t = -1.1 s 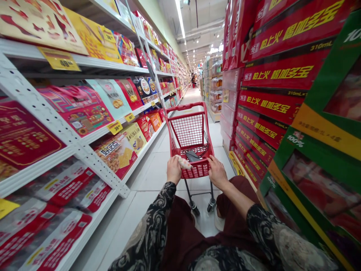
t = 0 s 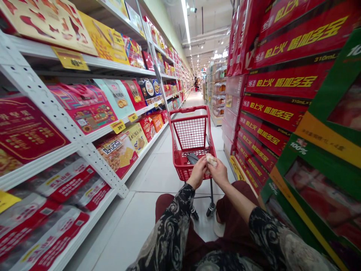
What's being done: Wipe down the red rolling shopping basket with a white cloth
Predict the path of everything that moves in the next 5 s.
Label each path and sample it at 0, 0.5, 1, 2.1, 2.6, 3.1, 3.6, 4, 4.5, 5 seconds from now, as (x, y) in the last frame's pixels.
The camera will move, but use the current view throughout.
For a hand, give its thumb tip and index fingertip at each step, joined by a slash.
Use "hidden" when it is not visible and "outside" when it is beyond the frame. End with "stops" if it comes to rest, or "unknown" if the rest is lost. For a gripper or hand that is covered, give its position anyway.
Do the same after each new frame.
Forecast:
white cloth: (210, 160) (190, 164) (200, 163) (187, 182) (191, 169) (207, 163) (204, 175) (204, 176) (206, 172) (205, 161)
left hand: (206, 159)/(208, 155) (184, 170)/(181, 160) (185, 176)/(180, 164) (182, 188)/(179, 174) (186, 188)/(185, 171) (193, 189)/(194, 172) (196, 190)/(199, 173) (196, 189)/(199, 173) (194, 182)/(195, 165) (184, 177)/(184, 163)
right hand: (209, 162)/(210, 157) (194, 172)/(189, 162) (205, 170)/(201, 160) (191, 182)/(187, 177) (194, 176)/(189, 170) (211, 173)/(207, 166) (208, 182)/(203, 176) (208, 182)/(203, 177) (212, 178)/(205, 173) (208, 167)/(203, 158)

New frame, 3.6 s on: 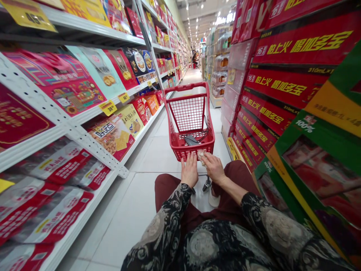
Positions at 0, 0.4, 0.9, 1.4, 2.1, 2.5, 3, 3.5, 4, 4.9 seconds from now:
white cloth: (201, 155) (202, 156) (204, 152) (203, 142) (200, 143) (209, 138) (213, 137) (210, 139) (208, 142) (214, 146)
left hand: (193, 170)/(196, 154) (194, 169)/(196, 153) (191, 162)/(193, 146) (182, 157)/(181, 144) (195, 159)/(192, 146) (192, 159)/(189, 144) (203, 166)/(200, 147) (199, 159)/(196, 143) (202, 161)/(200, 144) (191, 150)/(191, 136)
right hand: (205, 162)/(201, 156) (205, 162)/(200, 157) (210, 158)/(203, 153) (206, 148)/(201, 138) (203, 153)/(198, 143) (213, 147)/(209, 137) (217, 146)/(213, 136) (217, 146)/(211, 138) (213, 149)/(207, 141) (213, 152)/(208, 146)

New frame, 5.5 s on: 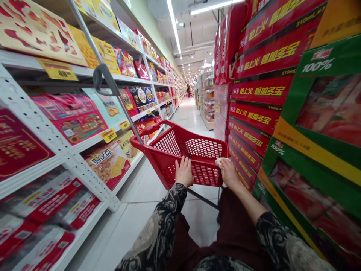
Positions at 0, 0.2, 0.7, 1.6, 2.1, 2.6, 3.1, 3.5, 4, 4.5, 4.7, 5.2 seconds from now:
red rolling shopping basket: (184, 155) (183, 156) (183, 156) (185, 160) (189, 160) stops
white cloth: (219, 162) (221, 162) (218, 159) (210, 160) (217, 157) (198, 155) (200, 161) (199, 162) (183, 160) (186, 161) (169, 157) (178, 158)
left hand: (190, 173)/(189, 159) (193, 173)/(192, 159) (192, 174)/(194, 160) (185, 173)/(186, 159) (183, 171)/(180, 156) (195, 168)/(197, 155) (196, 165)/(199, 158) (200, 166)/(199, 157) (180, 161)/(182, 157) (183, 161)/(185, 159) (166, 157)/(169, 154) (175, 162)/(178, 155)
right hand: (223, 168)/(217, 162) (219, 169)/(215, 161) (222, 167)/(216, 159) (215, 166)/(209, 158) (218, 166)/(215, 157) (198, 166)/(194, 155) (209, 173)/(206, 159) (205, 173)/(200, 162) (208, 173)/(203, 161) (208, 173)/(202, 162) stops

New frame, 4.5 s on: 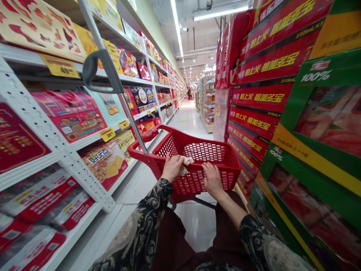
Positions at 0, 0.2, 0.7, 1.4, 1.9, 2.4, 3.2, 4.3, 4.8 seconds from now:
white cloth: (186, 163) (169, 158) (177, 160) (174, 158) (171, 150) (170, 156) (172, 160) (193, 164) (205, 166)
left hand: (183, 163)/(185, 160) (166, 158)/(168, 155) (175, 164)/(177, 156) (170, 158)/(171, 154) (169, 151)/(170, 148) (170, 162)/(172, 157) (171, 159)/(172, 157) (182, 172)/(180, 159) (184, 172)/(180, 159)
right hand: (207, 176)/(201, 164) (207, 176)/(201, 165) (205, 176)/(199, 165) (206, 177)/(200, 166) (205, 177)/(199, 167) (205, 177)/(198, 168) (211, 174)/(208, 163) (195, 169)/(190, 162) (204, 171)/(200, 161)

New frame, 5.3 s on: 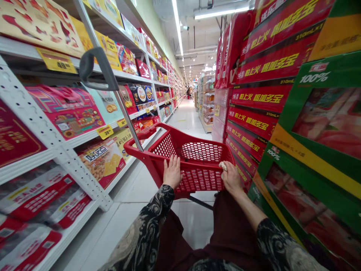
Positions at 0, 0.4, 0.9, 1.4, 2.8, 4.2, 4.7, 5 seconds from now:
white cloth: (223, 166) (218, 164) (215, 160) (225, 160) (206, 161) (184, 161) (167, 156) (167, 156)
left hand: (183, 171)/(180, 158) (182, 171)/(180, 157) (186, 172)/(186, 158) (186, 173)/(185, 158) (188, 173)/(186, 159) (180, 166)/(184, 159) (164, 160)/(167, 153) (164, 160)/(168, 154)
right hand: (225, 170)/(222, 161) (222, 169)/(217, 160) (218, 165)/(213, 157) (228, 164)/(226, 156) (209, 164)/(205, 158) (208, 172)/(207, 161) stops

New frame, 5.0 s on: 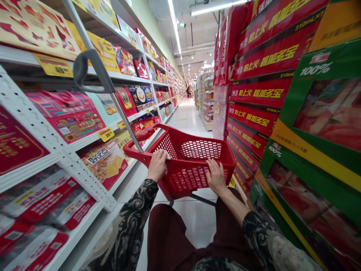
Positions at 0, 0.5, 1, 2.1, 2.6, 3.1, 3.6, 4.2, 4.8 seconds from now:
white cloth: (167, 157) (172, 158) (193, 161) (191, 159) (180, 165) (188, 164) (218, 166) (230, 163) (204, 163)
left hand: (164, 160)/(168, 154) (170, 161)/(174, 155) (189, 166)/(192, 158) (191, 164)/(193, 151) (178, 166)/(179, 153) (175, 164)/(181, 156) (181, 163)/(182, 163) (186, 163)/(189, 162) (158, 160)/(160, 152)
right hand: (209, 171)/(206, 160) (210, 171)/(207, 160) (209, 172)/(205, 161) (194, 170)/(190, 159) (180, 168)/(179, 158) (191, 167)/(188, 164) (222, 171)/(216, 164) (233, 166)/(228, 158) (207, 166)/(202, 160)

